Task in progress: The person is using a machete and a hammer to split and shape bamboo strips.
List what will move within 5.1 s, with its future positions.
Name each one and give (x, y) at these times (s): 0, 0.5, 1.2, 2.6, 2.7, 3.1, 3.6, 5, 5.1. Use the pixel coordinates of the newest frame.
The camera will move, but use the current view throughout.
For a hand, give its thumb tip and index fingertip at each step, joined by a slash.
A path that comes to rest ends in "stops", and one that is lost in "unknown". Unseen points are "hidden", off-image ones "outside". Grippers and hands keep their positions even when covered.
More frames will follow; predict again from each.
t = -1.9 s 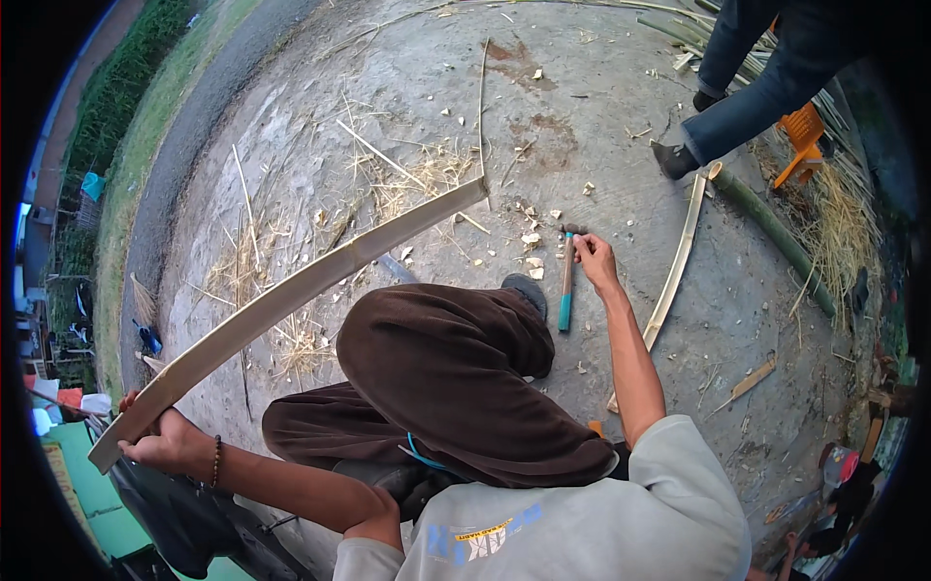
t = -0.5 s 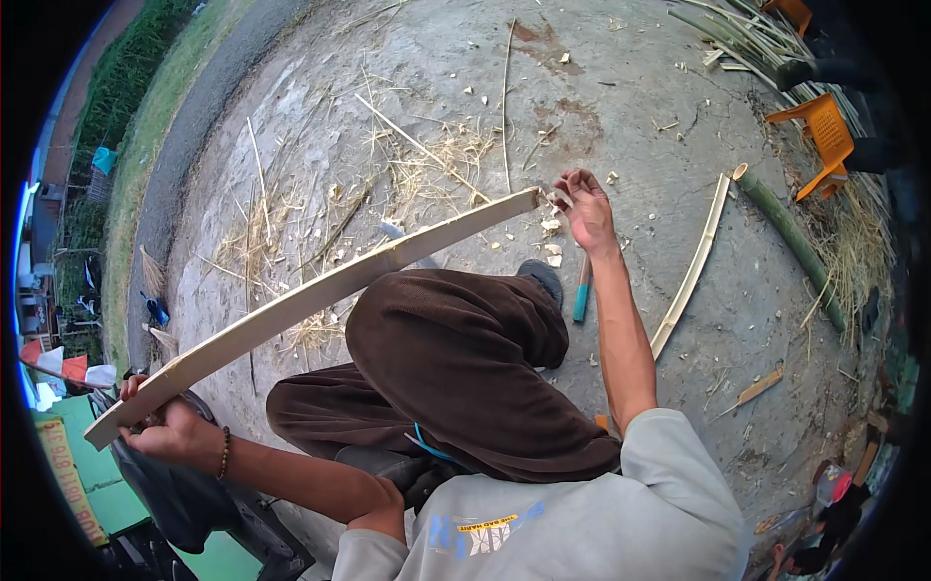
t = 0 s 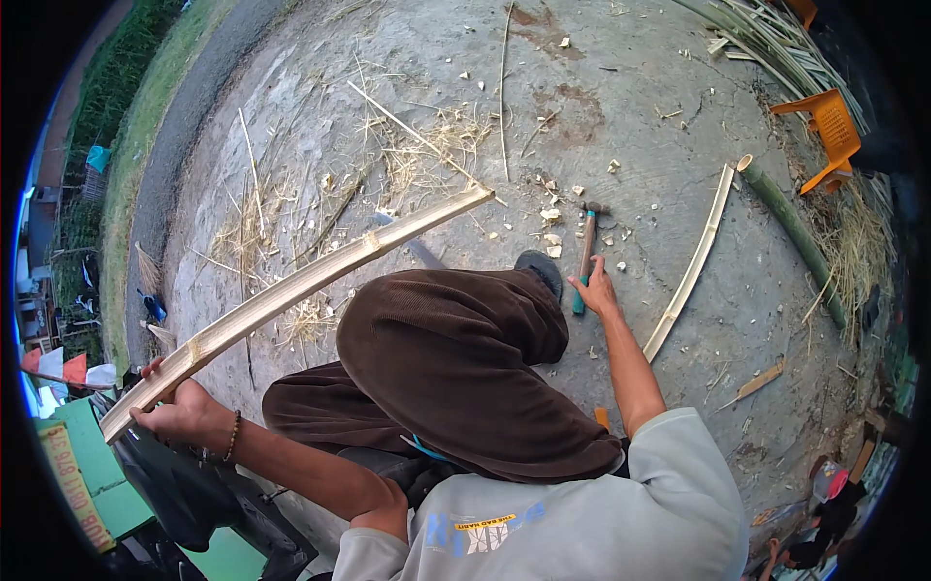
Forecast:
split bamboo strip: (288, 290) (299, 279) (271, 231) (280, 269) (286, 275) (306, 266) (290, 251) (293, 231) (294, 229)
hammer with teal grip: (588, 253) (601, 255) (603, 241) stops
machete: (422, 251) (422, 251) (422, 251) (489, 197) (500, 185) (575, 170) (622, 233) (435, 188) (442, 185)
left hand: (134, 404)/(139, 371) (177, 326)/(185, 314) (162, 244)/(167, 245) (114, 390)/(125, 370) (116, 383)/(128, 366) (131, 338)/(144, 329) (132, 316)/(157, 281) (122, 358)/(161, 288) (122, 355)/(160, 285)
right hand: (572, 272)/(595, 254) (597, 273)/(612, 253) (493, 274)/(489, 262) (551, 212)/(560, 211) (563, 201)/(575, 204) (625, 207)/(634, 216) (660, 271)/(669, 270) (483, 233)/(498, 235) (486, 232)/(500, 234)

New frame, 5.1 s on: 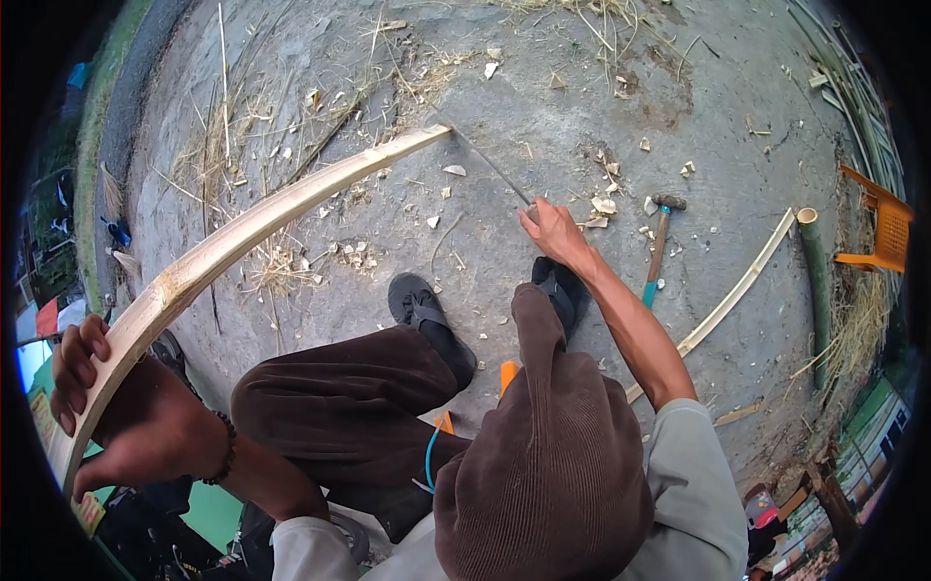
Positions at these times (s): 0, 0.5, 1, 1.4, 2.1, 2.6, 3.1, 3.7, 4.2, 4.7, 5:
split bamboo strip: (247, 229) (237, 239) (231, 217) (229, 222) (237, 232) (232, 244) (240, 239) (231, 231) (181, 268) (173, 268) (185, 267)
machete: (495, 170) (493, 170) (493, 177) (426, 169) (454, 166) (452, 176) (476, 177) (466, 176) (442, 179) (490, 171) (498, 176)
right hand: (518, 208)/(533, 210) (506, 205)/(524, 212) (504, 222)/(517, 200) (473, 241)/(473, 194) (475, 208)/(477, 175) (469, 220)/(465, 178) (484, 208)/(486, 177) (482, 209)/(487, 183) (478, 231)/(480, 200) (502, 209)/(502, 204) (511, 226)/(508, 219)

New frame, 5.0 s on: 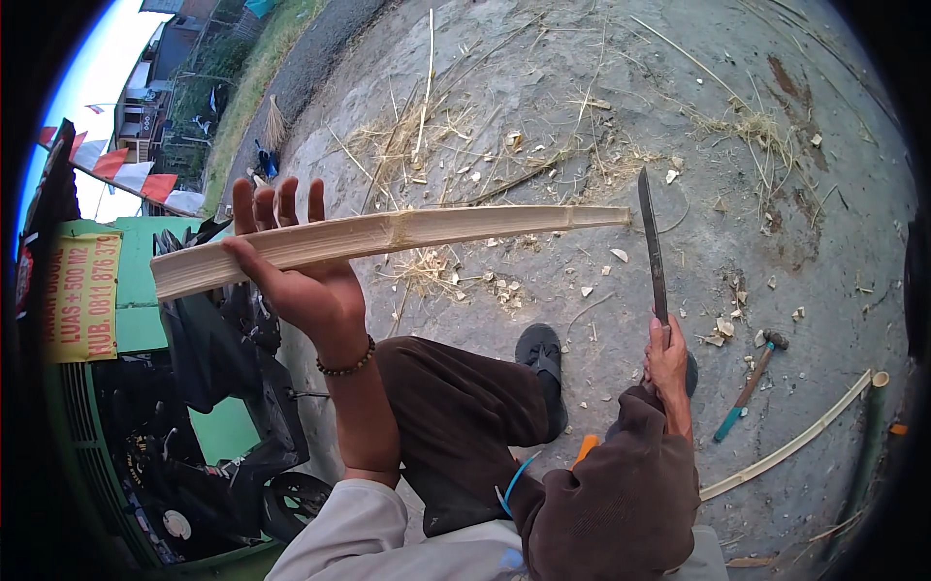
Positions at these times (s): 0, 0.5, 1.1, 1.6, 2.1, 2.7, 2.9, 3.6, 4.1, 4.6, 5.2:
split bamboo strip: (415, 228) (420, 236) (425, 233) (427, 221) (430, 216) (426, 210) (434, 206) (413, 207) (430, 192) (447, 191) (380, 207)
machete: (658, 272) (457, 253) (493, 237) (523, 222) (551, 218) (502, 230) (608, 235) (552, 222) (587, 222) (646, 233) (706, 316)
left hand: (210, 246)/(239, 182) (282, 227)/(273, 207) (282, 224)/(271, 230) (282, 208)/(278, 217) (278, 201)/(274, 207) (265, 194)/(260, 202) (274, 185)/(267, 191) (252, 196)/(250, 205) (247, 176)/(239, 183) (266, 169)/(258, 174) (301, 189)/(304, 183)
right hand: (652, 317)/(650, 311) (567, 369)/(544, 277) (575, 329)/(570, 267) (569, 298)/(566, 252) (585, 289)/(587, 252) (566, 299)/(568, 261) (617, 273)/(620, 248) (595, 286)/(600, 260) (634, 285)/(641, 271) (653, 282)/(660, 275) (708, 348)/(717, 337)

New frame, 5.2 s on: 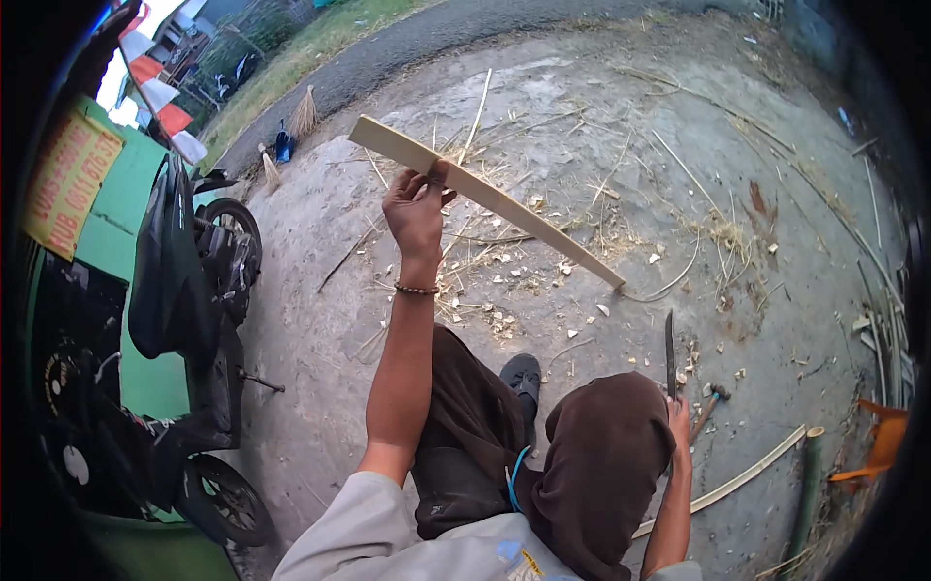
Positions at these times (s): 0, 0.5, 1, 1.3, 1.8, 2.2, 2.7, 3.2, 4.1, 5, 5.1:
split bamboo strip: (495, 200) (405, 261) (427, 267) (487, 252) (487, 229) (466, 225) (460, 220) (485, 219) (557, 246) (549, 243) (539, 240)
machete: (671, 370) (783, 345) (854, 175) (694, 208) (673, 246) (656, 291) (646, 290) (640, 292) (767, 422) (679, 480) (679, 480)
left hand: (443, 159)/(437, 157) (460, 162)/(460, 167) (490, 157)/(485, 153) (508, 181)/(515, 163) (512, 190)/(508, 172) (484, 182)/(483, 174) (471, 186)/(468, 183) (468, 184)/(458, 183) (421, 175)/(411, 169) (407, 166)/(406, 164) (403, 168)/(401, 169)
right hand: (670, 394)/(677, 389) (757, 424)/(769, 413) (853, 249)/(856, 221) (725, 276)/(750, 220) (701, 310)/(712, 274) (684, 339)/(696, 299) (676, 339)/(684, 301) (673, 337)/(683, 302) (751, 443)/(755, 445) (667, 513)/(668, 517) (680, 516)/(677, 522)

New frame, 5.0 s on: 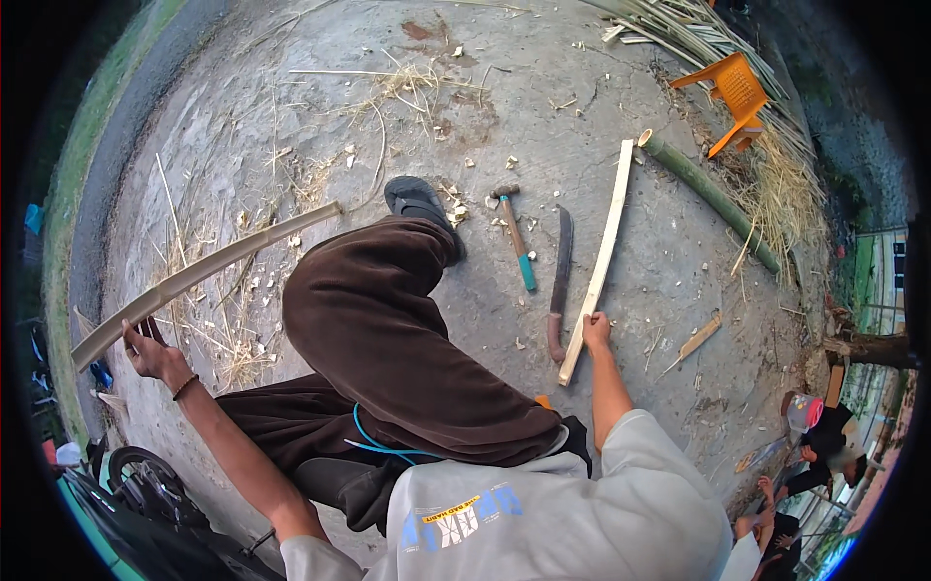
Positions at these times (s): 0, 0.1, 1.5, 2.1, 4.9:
split bamboo strip: (201, 269) (203, 270) (274, 300) stops
split bamboo strip: (605, 254) (612, 257) (252, 70) (169, 206) hidden
right hand: (588, 311)/(593, 313) (597, 305)/(602, 310) (295, 86)/(299, 96) (297, 210)/(303, 209) (545, 295)/(565, 269)

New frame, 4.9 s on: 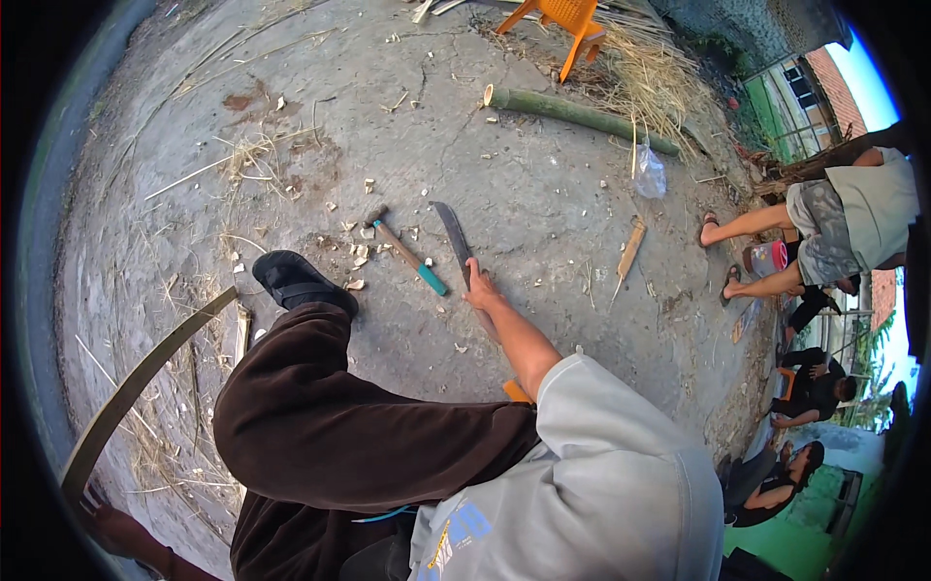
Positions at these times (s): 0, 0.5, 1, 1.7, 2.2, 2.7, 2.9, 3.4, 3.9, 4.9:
split bamboo strip: hidden (116, 430) (112, 432) (109, 438) (110, 427) (113, 425) (114, 426) (129, 451) (133, 452) (128, 468)
machete: (465, 263) (377, 276) (73, 338) (139, 398) (187, 355) (242, 324) (257, 320) (242, 315) (269, 321) (277, 339)
right hand: (460, 293)/(467, 259) (493, 201)/(479, 188) (130, 340)/(86, 295) (189, 403)/(148, 378) (219, 361)/(197, 341) (253, 332)/(238, 313) (260, 328)/(254, 309) (255, 329)/(240, 311) (263, 338)/(249, 320) (265, 340)/(270, 324)

